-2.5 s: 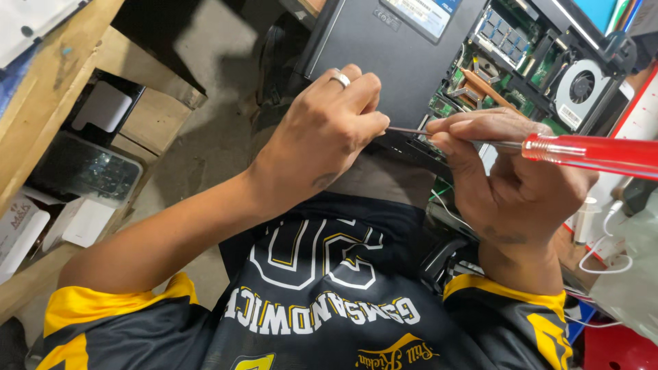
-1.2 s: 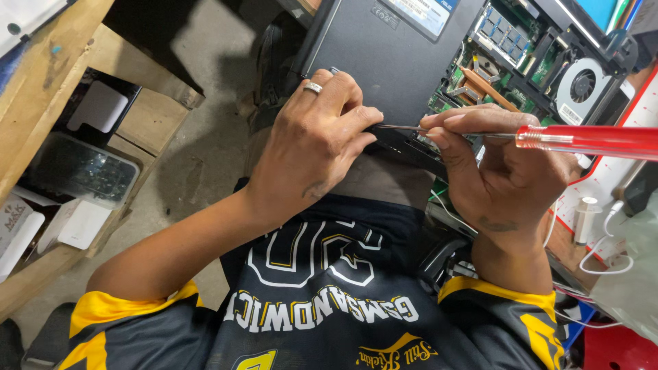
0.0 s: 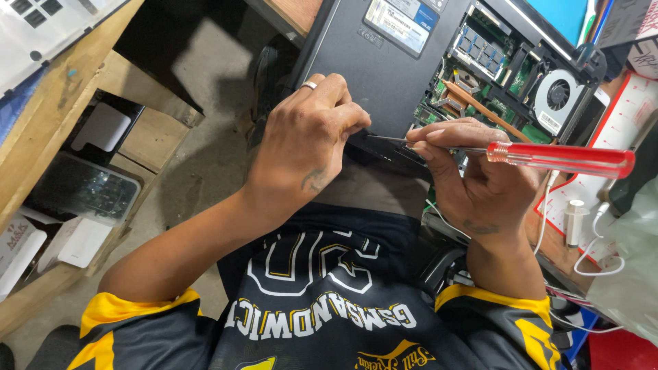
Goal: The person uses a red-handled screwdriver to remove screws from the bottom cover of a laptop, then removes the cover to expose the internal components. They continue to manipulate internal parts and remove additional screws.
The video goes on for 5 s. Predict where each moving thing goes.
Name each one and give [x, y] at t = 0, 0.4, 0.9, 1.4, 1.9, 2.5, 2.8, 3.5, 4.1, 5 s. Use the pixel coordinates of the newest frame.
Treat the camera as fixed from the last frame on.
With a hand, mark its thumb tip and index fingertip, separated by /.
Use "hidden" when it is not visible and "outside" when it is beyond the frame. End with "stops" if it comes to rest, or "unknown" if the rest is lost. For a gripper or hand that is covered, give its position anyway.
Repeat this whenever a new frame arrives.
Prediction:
red-handled screwdriver: [509, 152] [487, 152] [479, 146] [470, 133] [443, 119] [442, 130] [436, 133] [460, 143] [434, 120] [458, 138]
left hand: [355, 126]/[361, 127] [346, 125]/[367, 116] [386, 143]/[389, 135] [362, 139]/[386, 131] [383, 143]/[386, 125] [364, 138]/[393, 127] [368, 140]/[395, 125] [368, 142]/[398, 131] [377, 139]/[383, 129] [310, 114]/[292, 52]
right hand: [420, 144]/[437, 136] [410, 139]/[417, 134] [384, 137]/[423, 129] [483, 134]/[509, 99] [435, 127]/[515, 78] [425, 139]/[482, 93] [435, 139]/[489, 100] [431, 153]/[487, 111] [437, 139]/[481, 106] [469, 122]/[495, 112]

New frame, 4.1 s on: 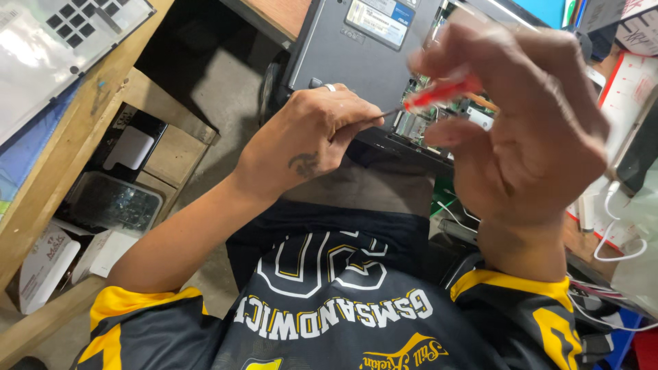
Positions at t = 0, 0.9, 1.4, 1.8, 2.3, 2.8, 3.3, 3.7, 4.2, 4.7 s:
red-handled screwdriver: [419, 101] [439, 112] [465, 99] [459, 112] [473, 98] [457, 143] [466, 123] [546, 132] [500, 187] hidden
left hand: [372, 128]/[377, 118] [311, 113]/[291, 56] [330, 121]/[290, 60] [351, 129]/[300, 56] [353, 128]/[302, 52] [347, 131]/[360, 115] [374, 127]/[384, 117] [323, 87]/[333, 76] [347, 89]/[366, 77] [439, 147]/[476, 135]
right hand: [419, 112]/[452, 75] [449, 96]/[469, 84] [463, 80]/[490, 67] [465, 123]/[494, 107] [464, 112]/[507, 89] [438, 131]/[437, 123] [421, 121]/[425, 118] [524, 127]/[532, 132] [435, 156]/[447, 155] [409, 140]/[415, 136]

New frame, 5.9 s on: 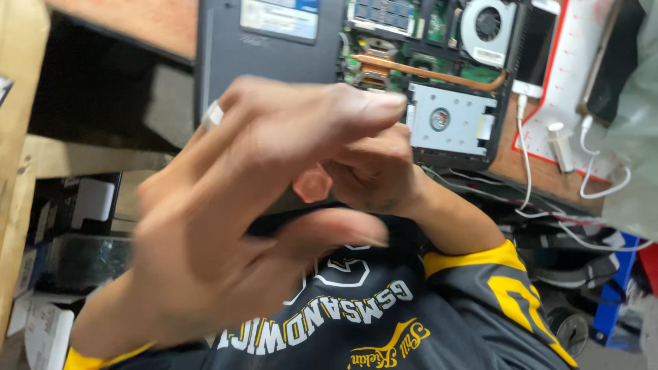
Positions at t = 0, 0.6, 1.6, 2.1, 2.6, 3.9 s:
red-handled screwdriver: [314, 183] [281, 171] [285, 170] [284, 171] [357, 100] [274, 68]
left hand: [383, 203]/[350, 133] [333, 196]/[314, 118] [336, 181]/[278, 141] [303, 155]/[279, 133] [211, 109]/[204, 96] [200, 145]/[189, 120]
right hand: [304, 162]/[302, 148] [288, 151]/[294, 134] [287, 168]/[290, 140] [285, 165]/[285, 141] [302, 118]/[300, 102] [220, 103]/[217, 91]

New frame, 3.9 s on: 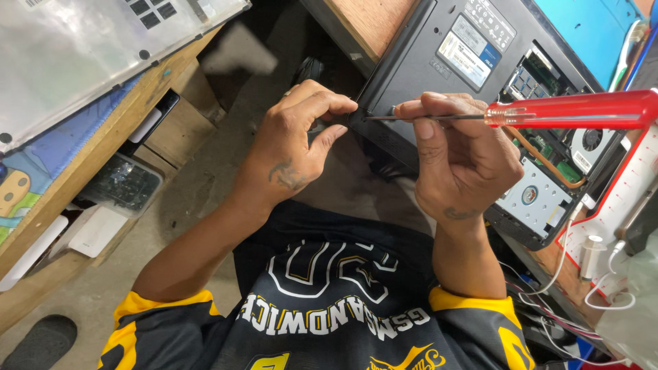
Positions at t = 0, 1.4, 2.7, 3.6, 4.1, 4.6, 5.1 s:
red-handled screwdriver: [506, 114] [477, 141] [438, 119] [467, 104] [462, 102] [420, 105] hidden
left hand: [343, 130]/[354, 106] [362, 104]/[370, 93] [499, 159]/[491, 82] [455, 132]/[494, 91] [463, 112]/[518, 89] [455, 137]/[476, 73] [375, 120]/[386, 112]
right hand: [426, 115]/[429, 104] [395, 127]/[420, 123] [401, 124]/[405, 107] [388, 123]/[391, 106] [399, 118]/[402, 114] [388, 130]/[383, 111] [412, 146]/[435, 103]

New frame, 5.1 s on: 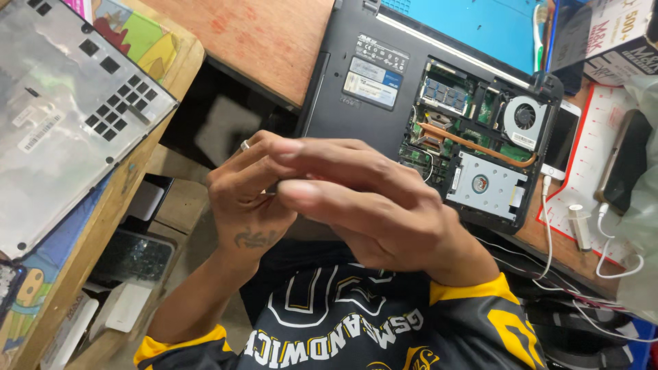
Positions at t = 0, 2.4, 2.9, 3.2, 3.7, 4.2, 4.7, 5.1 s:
red-handled screwdriver: hidden hidden outside [653, 80] [642, 104] [612, 129] [512, 170] [480, 166]
left hand: [308, 166]/[310, 160] [417, 106]/[419, 80] [452, 78]/[458, 39] [443, 83]/[455, 54] [436, 114]/[446, 108] [427, 149]/[434, 141] [357, 185]/[387, 176] [341, 189]/[370, 177]
right hand: [319, 188]/[305, 163] outside outside outside outside/[644, 93] [612, 132]/[625, 125] [507, 170]/[584, 151] [461, 166]/[556, 140]

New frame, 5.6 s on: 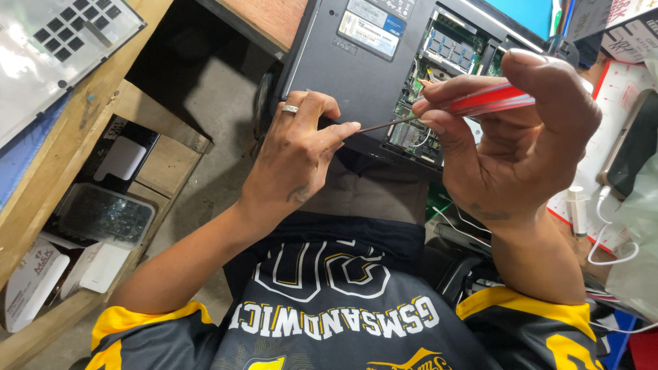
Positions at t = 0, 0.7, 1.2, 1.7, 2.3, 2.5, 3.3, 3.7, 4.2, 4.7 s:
red-handled screwdriver: [452, 109] [449, 123] [450, 121] [450, 122] [453, 117] [459, 115] [453, 121] [450, 122] [438, 124] [421, 109]
left hand: [339, 143]/[354, 127] [337, 140]/[349, 128] [336, 140]/[348, 128] [336, 141]/[348, 128] [342, 145]/[344, 136] [339, 147]/[345, 139] [343, 146]/[340, 136] [342, 146]/[339, 138] [343, 148]/[341, 136] [371, 131]/[379, 112]
right hand: [435, 120]/[523, 72] [439, 124]/[514, 82] [444, 128]/[514, 76] [444, 131]/[509, 69] [444, 127]/[521, 70] [454, 119]/[547, 63] [447, 125]/[531, 73] [446, 129]/[528, 78] [422, 124]/[462, 79] [403, 103]/[453, 51]

